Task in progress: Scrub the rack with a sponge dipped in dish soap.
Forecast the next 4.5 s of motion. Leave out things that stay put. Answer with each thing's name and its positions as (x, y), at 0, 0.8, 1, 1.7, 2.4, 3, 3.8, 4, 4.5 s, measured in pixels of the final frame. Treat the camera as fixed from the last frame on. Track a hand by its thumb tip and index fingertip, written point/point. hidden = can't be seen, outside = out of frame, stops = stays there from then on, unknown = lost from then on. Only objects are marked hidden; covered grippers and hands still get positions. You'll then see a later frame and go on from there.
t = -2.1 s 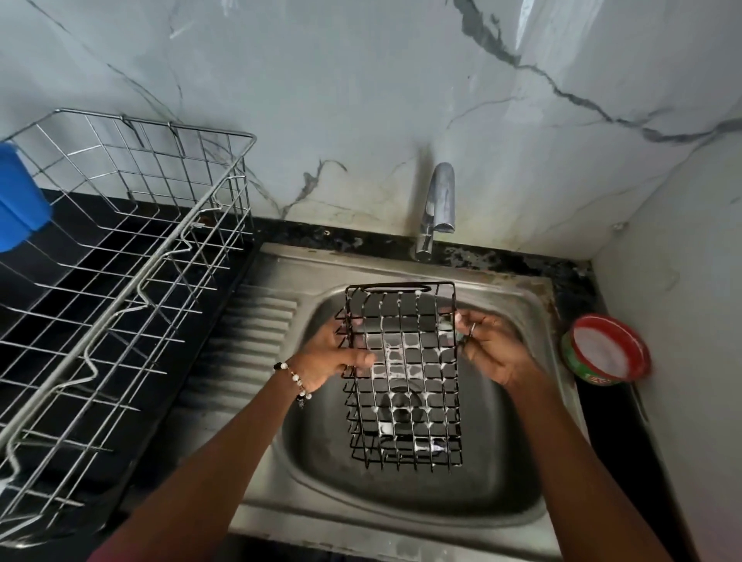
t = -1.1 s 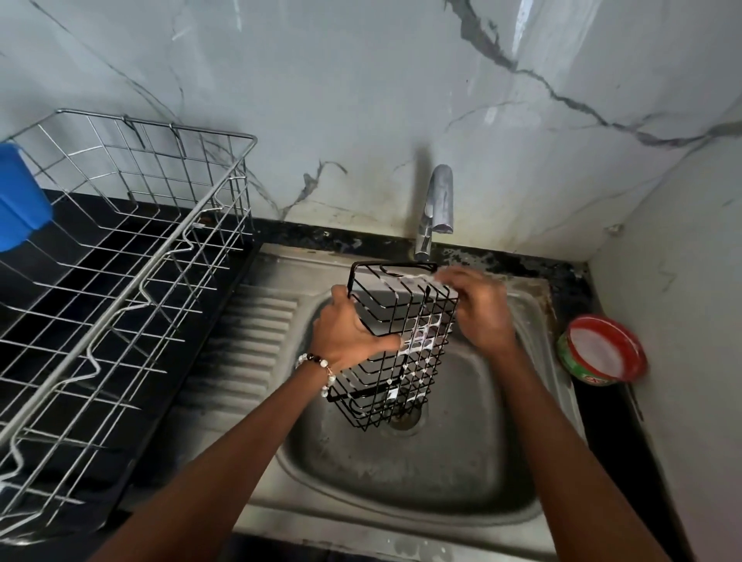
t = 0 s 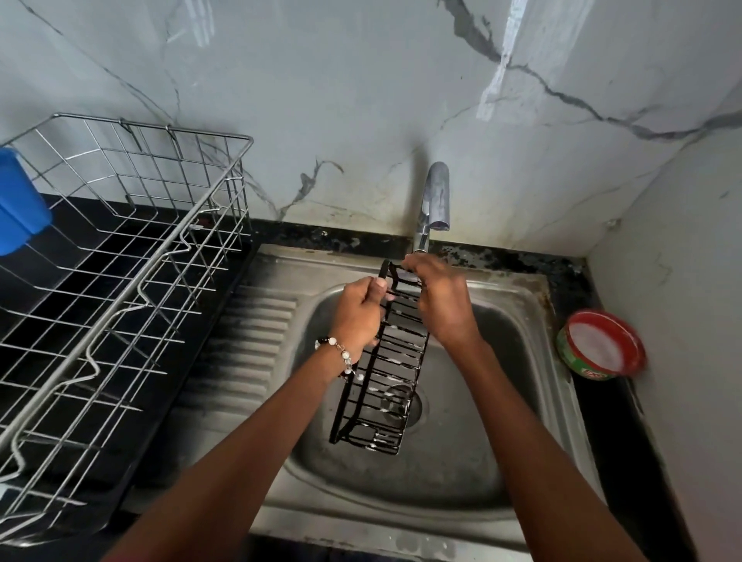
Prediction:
black wire rack: (383, 362) (386, 352) (390, 354) (376, 329) (381, 313) (386, 323) (421, 341) (428, 338) (401, 356)
small green sponge: hidden (382, 311) (385, 308) (411, 302) (402, 338) (434, 310) (454, 278) (450, 271) (430, 286)
left hand: (381, 275)/(390, 295) (353, 269)/(365, 280) (348, 273)/(363, 287) (322, 286)/(338, 290) (321, 295)/(330, 293) (325, 306)/(331, 295) (356, 282)/(369, 299) (387, 288)/(428, 316) (376, 291)/(396, 310)
right hand: (434, 293)/(404, 264) (381, 341)/(369, 316) (399, 338)/(377, 315) (420, 325)/(402, 303) (397, 363)/(394, 354) (473, 351)/(447, 296) (456, 267)/(445, 280) (455, 260)/(446, 282) (420, 305)/(400, 291)

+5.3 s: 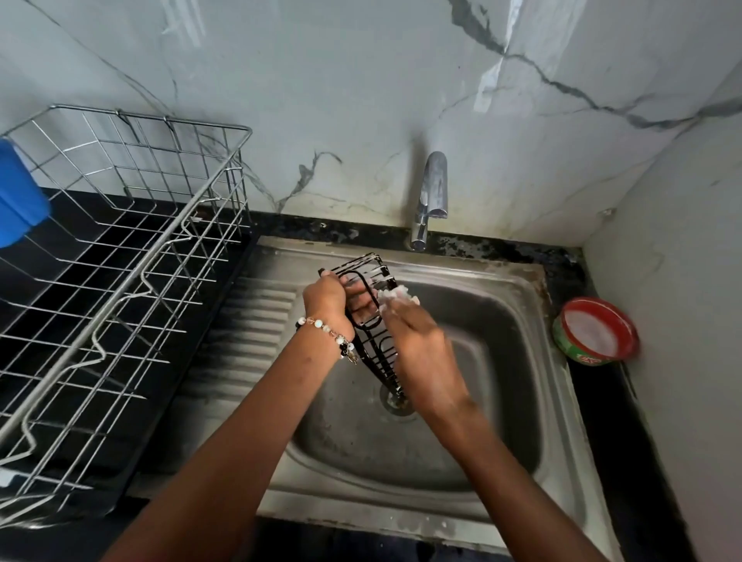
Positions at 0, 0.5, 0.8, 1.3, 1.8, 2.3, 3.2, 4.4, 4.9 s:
black wire rack: (371, 322) (397, 305) (407, 309) (406, 302) (398, 302) (410, 318) (383, 336) (390, 338) (390, 321)
small green sponge: (397, 297) (374, 302) (405, 283) (416, 278) (448, 293) (445, 290) (395, 286) hidden hidden
left hand: (332, 275)/(349, 280) (325, 282)/(331, 277) (338, 296)/(343, 282) (328, 290)/(341, 284) (319, 282)/(327, 262) (360, 262)/(399, 280) (366, 290)/(389, 307) (354, 286)/(368, 298) (350, 301)/(359, 305)
right hand: (408, 355)/(388, 312) (371, 337)/(361, 316) (438, 347)/(421, 280) (432, 342)/(413, 278) (436, 295)/(437, 273) (426, 284)/(435, 285) (384, 329)/(376, 301) (412, 311)/(401, 311) (411, 321)/(389, 318)

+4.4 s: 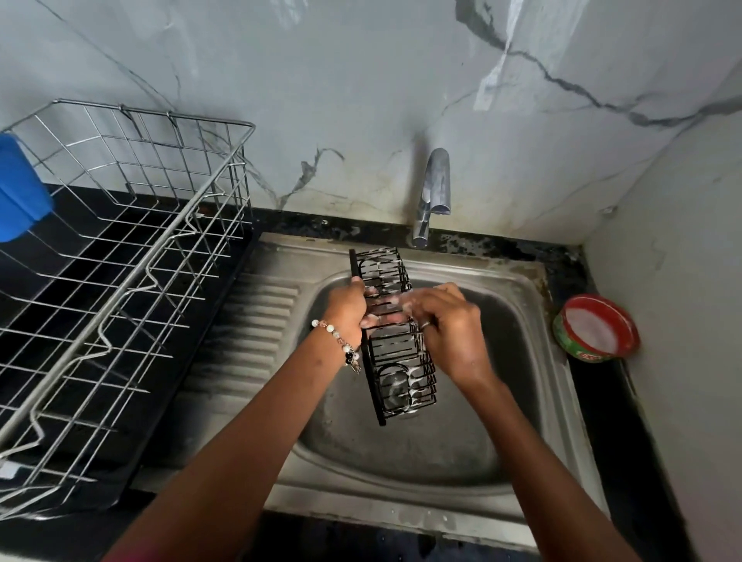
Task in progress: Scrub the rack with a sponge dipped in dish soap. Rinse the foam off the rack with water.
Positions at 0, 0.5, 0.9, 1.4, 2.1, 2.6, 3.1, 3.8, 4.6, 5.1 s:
black wire rack: (392, 334) (391, 317) (393, 322) (407, 318) (401, 333) (409, 339) (412, 338) (371, 348) (370, 347) (396, 348)
small green sponge: hidden hidden (428, 321) (412, 306) (399, 278) (467, 309) (597, 304) (599, 328) stops
left hand: (356, 283)/(370, 295) (352, 298)/(361, 301) (344, 304)/(354, 304) (354, 298)/(363, 310) (361, 301)/(367, 316) (365, 304)/(373, 318) (372, 302)/(379, 315) (332, 312)/(342, 323) (333, 310)/(342, 323) (384, 307)/(399, 324)
right hand: (414, 307)/(403, 307) (414, 317)/(391, 314) (442, 309)/(428, 289) (431, 359)/(405, 310) (424, 317)/(391, 286) (477, 314)/(471, 291) (601, 309)/(594, 294) (427, 230)/(427, 221) (408, 265)/(399, 262) (436, 262)/(428, 261)

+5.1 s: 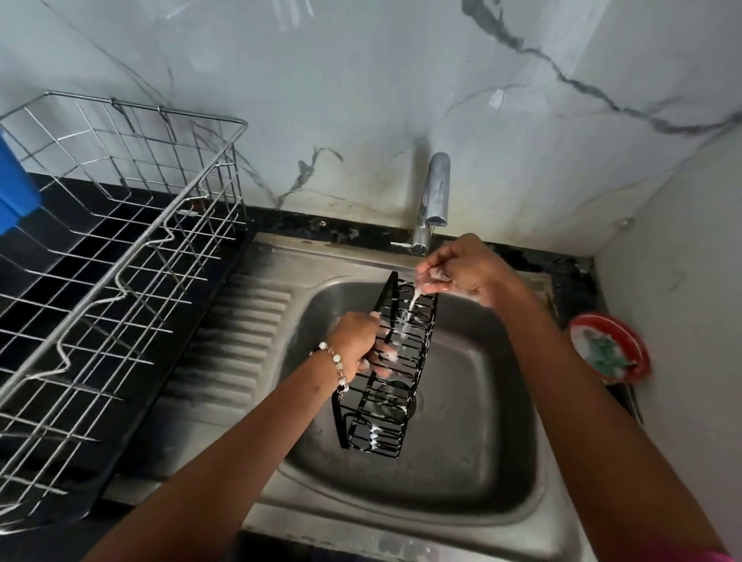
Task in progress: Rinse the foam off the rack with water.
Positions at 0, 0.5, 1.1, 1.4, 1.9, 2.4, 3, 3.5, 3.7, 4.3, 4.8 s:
black wire rack: (386, 364) (389, 357) (382, 350) (375, 354) (371, 350) (376, 350) (388, 352) (389, 347) (394, 347) (388, 340) (380, 325)
left hand: (376, 319)/(391, 338) (381, 302)/(389, 310) (365, 302)/(377, 306) (356, 303)/(367, 310) (355, 300)/(365, 306) (367, 295)/(381, 302) (384, 294)/(402, 304) (383, 293)/(404, 302) (383, 292)/(405, 302) (385, 306)/(382, 295) (391, 300)/(393, 290)
right hand: (433, 275)/(424, 273) (432, 264)/(419, 259) (421, 257)/(408, 259) (414, 246)/(400, 248) (412, 248)/(399, 251) (419, 255)/(403, 256) (430, 261)/(412, 265) (435, 267)/(412, 268) (434, 264)/(414, 265) (434, 259)/(413, 259) (431, 257)/(412, 259)

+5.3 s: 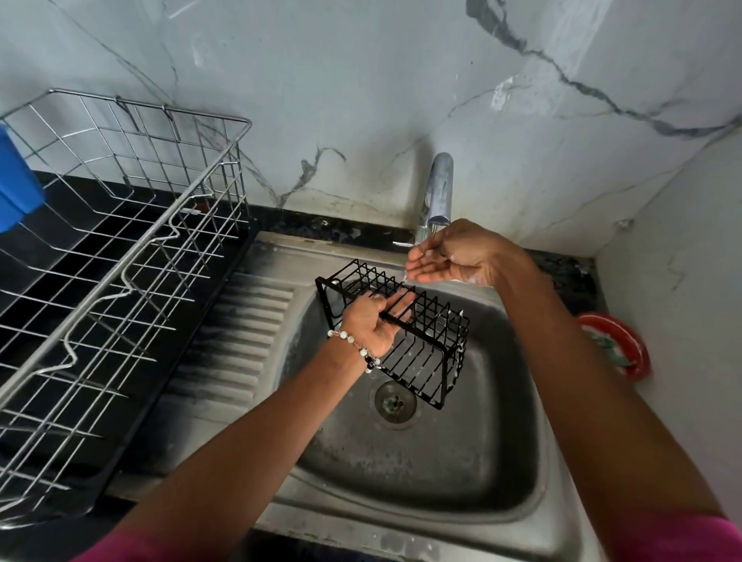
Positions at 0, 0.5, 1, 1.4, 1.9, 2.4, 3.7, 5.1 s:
black wire rack: (394, 330) (395, 340) (373, 317) (373, 324) (371, 320) (372, 320) (389, 367) (400, 366)
left hand: (381, 306)/(380, 294) (380, 307)/(398, 300) (394, 309)/(379, 284) (412, 317)/(378, 287) (409, 314)/(376, 287) (408, 315)/(379, 284) (383, 314)/(401, 324) (399, 309)/(412, 313)
right hand: (429, 261)/(411, 262) (385, 239)/(380, 263) (402, 243)/(394, 269) (425, 250)/(423, 263) (431, 251)/(425, 262) (428, 249)/(419, 259) (420, 258)/(407, 266) (428, 265)/(417, 274)

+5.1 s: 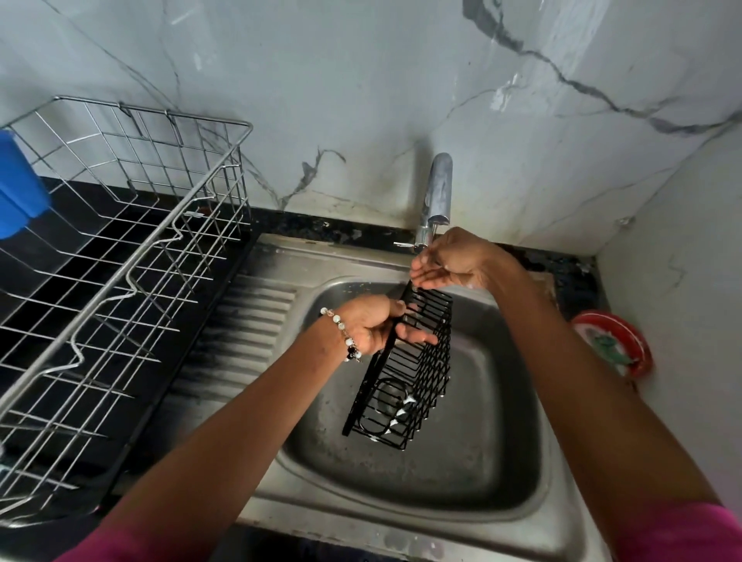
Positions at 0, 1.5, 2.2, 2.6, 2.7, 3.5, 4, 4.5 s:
black wire rack: (402, 365) (396, 323) (402, 323) (407, 338) (410, 330) (383, 326) (387, 328) (394, 331)
left hand: (401, 308)/(414, 313) (398, 274)/(412, 284) (401, 306)/(412, 292) (388, 324)/(413, 303) (398, 324)/(416, 302) (380, 266)/(389, 293) (367, 260)/(390, 277) (386, 277)/(398, 287)
right hand: (429, 264)/(418, 273) (432, 255)/(416, 251) (440, 257)/(423, 256) (438, 256)/(419, 255) (444, 256)/(426, 257) (436, 262)/(416, 265) (431, 259)/(410, 258) (433, 252)/(413, 252)

